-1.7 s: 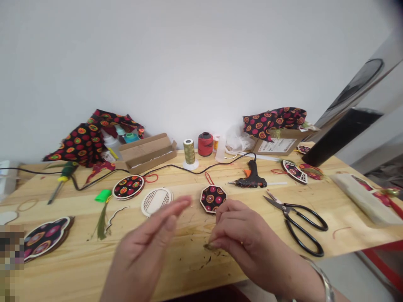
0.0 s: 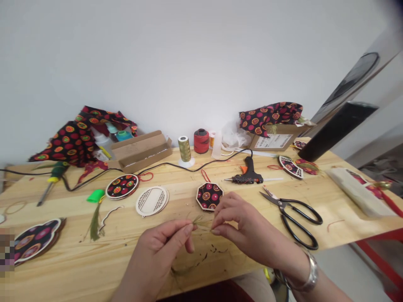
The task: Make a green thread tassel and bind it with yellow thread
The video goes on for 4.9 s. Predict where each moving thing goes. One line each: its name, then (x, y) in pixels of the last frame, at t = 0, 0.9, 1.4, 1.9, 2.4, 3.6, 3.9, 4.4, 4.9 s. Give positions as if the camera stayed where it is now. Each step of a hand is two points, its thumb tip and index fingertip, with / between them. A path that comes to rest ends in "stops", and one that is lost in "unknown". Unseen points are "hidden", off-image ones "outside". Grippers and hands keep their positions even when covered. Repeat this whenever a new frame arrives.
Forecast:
green thread bundle: (191, 231) (169, 235) (166, 235) (171, 234) (174, 235) (177, 237) (162, 236) (158, 233) (162, 233)
black-handled scissors: (290, 212) (291, 214) (294, 216) (223, 260) (223, 245) (228, 245) (226, 247) (277, 231) (295, 218)
left hand: (194, 225)/(194, 247) (182, 215)/(178, 214) (176, 217)/(174, 216) (180, 219)/(178, 218) (184, 224)/(185, 225) (186, 226)/(186, 229) (173, 220)/(171, 217) (170, 218)/(164, 212) (171, 220)/(168, 215)
right hand: (214, 228)/(215, 235) (301, 225)/(291, 221) (301, 223)/(294, 214) (239, 278)/outside (226, 247)/(209, 279) (224, 248)/(225, 270) (217, 253)/(217, 272) (274, 238)/(281, 241) (296, 222)/(301, 230)

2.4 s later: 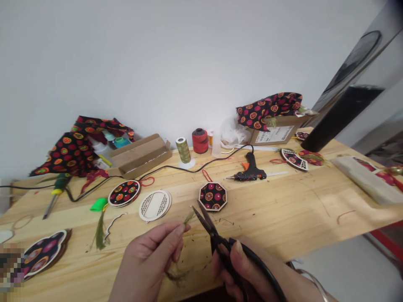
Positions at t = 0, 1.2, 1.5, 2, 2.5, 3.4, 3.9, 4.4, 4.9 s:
green thread bundle: (177, 241) (181, 242) (165, 242) (160, 240) (165, 239) (171, 246) (181, 239) (183, 238) (185, 238)
black-handled scissors: (225, 250) (230, 251) (229, 252) (284, 229) (302, 213) stops
thin yellow thread: (231, 234) (231, 234) (231, 234) (231, 234) (231, 234) (211, 227) (200, 238) (189, 236) (188, 236)
left hand: (187, 228)/(187, 229) (189, 230)/(190, 233) (175, 225)/(173, 222) (171, 223)/(166, 217) (172, 225)/(170, 220) (179, 229)/(177, 225) (185, 222)/(193, 224) (188, 226)/(191, 224) (191, 226)/(190, 226)
right hand: (230, 251)/(215, 283) (227, 252)/(231, 274) (221, 257)/(224, 275) (281, 235)/(289, 237) (304, 217)/(309, 224) (217, 227)/(220, 232) (199, 233)/(208, 246) (187, 237)/(187, 253) (185, 237)/(181, 250)

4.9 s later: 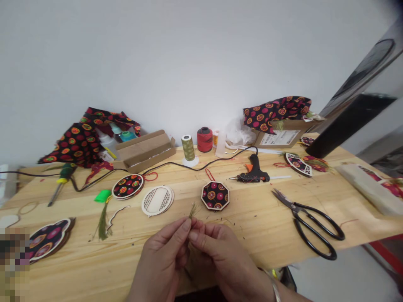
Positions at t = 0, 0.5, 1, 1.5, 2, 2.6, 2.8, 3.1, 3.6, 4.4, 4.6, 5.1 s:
green thread bundle: (188, 233) (190, 235) (192, 237) (195, 237) (198, 238) (202, 238) (198, 235) (202, 237) (201, 237) (202, 241) (195, 236) (184, 230)
thin yellow thread: (191, 232) (193, 229) (200, 227) (200, 227) (202, 226) (206, 224) (204, 223) (205, 230) (204, 230) (204, 230) (203, 219) hidden
left hand: (195, 223)/(193, 222) (195, 223)/(196, 221) (199, 229)/(197, 227) (197, 227)/(199, 240) (202, 230)/(204, 239) (206, 232)/(205, 253) (201, 229)/(200, 252) (206, 234)/(204, 257) (204, 231)/(203, 248) (208, 240)/(213, 242) (196, 232)/(200, 237) (182, 222)/(185, 212)
right hand: (189, 232)/(184, 245) (189, 232)/(187, 244) (197, 235)/(216, 251) (195, 239)/(190, 230) (198, 230)/(196, 228) (206, 211)/(202, 224) (211, 213)/(201, 221) (201, 234)/(200, 237) (205, 229)/(209, 237) (203, 234)/(209, 240) (208, 215)/(198, 210) (189, 227)/(171, 218)

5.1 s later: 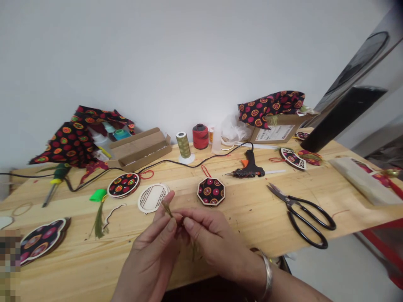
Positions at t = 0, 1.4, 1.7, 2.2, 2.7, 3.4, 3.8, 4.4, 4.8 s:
green thread bundle: (178, 225) (176, 223) (185, 240) (196, 233) (200, 241) (203, 244) (198, 241) (201, 242) (195, 246)
thin yellow thread: hidden (194, 224) (195, 222) hidden hidden hidden hidden hidden (206, 227)
left hand: (176, 217)/(179, 208) (159, 210)/(158, 213) (184, 221)/(185, 222) (198, 230)/(204, 233) (203, 240)/(205, 259) (206, 249)/(208, 265) (203, 242)/(202, 255) (205, 244)/(208, 253) (198, 231)/(198, 244)
right hand: (183, 221)/(164, 213) (208, 221)/(211, 236) (202, 227)/(209, 242) (199, 230)/(202, 234) (201, 239)/(209, 235) (203, 246)/(209, 242) (210, 247)/(209, 225) (205, 237)/(206, 240) (214, 244)/(216, 244)

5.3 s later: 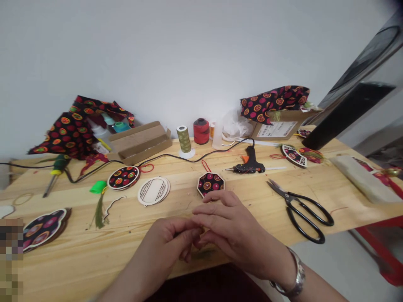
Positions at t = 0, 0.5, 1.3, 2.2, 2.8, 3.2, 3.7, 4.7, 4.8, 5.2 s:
green thread bundle: (199, 237) (202, 236) (204, 225) (195, 221) (197, 222) (197, 223) (198, 226) (195, 222) stops
thin yellow thread: hidden hidden hidden (200, 217) (203, 215) (203, 214) (204, 215) (202, 215) (205, 213) (214, 199)
left hand: (202, 231)/(207, 244) (205, 230)/(206, 250) (202, 236)/(204, 243) (198, 214)/(203, 214) (198, 207)/(205, 203) (192, 205)/(202, 202) (192, 204)/(202, 202) (194, 207)/(201, 206) (194, 207)/(200, 204) (198, 209)/(200, 207)
right hand: (203, 234)/(192, 224) (211, 226)/(207, 236) (220, 204)/(219, 211) (200, 219)/(203, 236) (201, 225)/(209, 240) (200, 226)/(218, 239) (203, 226)/(215, 236) (205, 225)/(209, 236) unknown

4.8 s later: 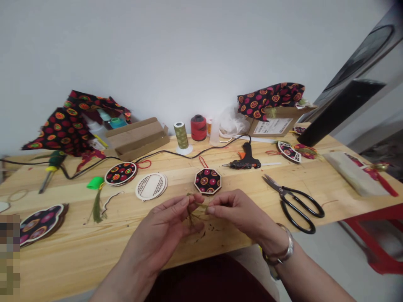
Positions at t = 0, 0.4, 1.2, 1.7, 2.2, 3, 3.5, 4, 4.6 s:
green thread bundle: (190, 213) (191, 212) (195, 213) (189, 207) (187, 208) (187, 209) (194, 214) (197, 226) (198, 231)
thin yellow thread: (201, 206) (210, 192) (201, 205) (195, 207) (192, 205) (191, 207) (199, 203) (205, 218) hidden
left hand: (191, 200)/(197, 197) (194, 202)/(197, 200) (195, 209)/(200, 209) (186, 198)/(192, 196) (183, 194)/(188, 188) (185, 194)/(189, 191) (200, 207)/(203, 212) (205, 220)/(204, 240) (208, 220)/(208, 235)

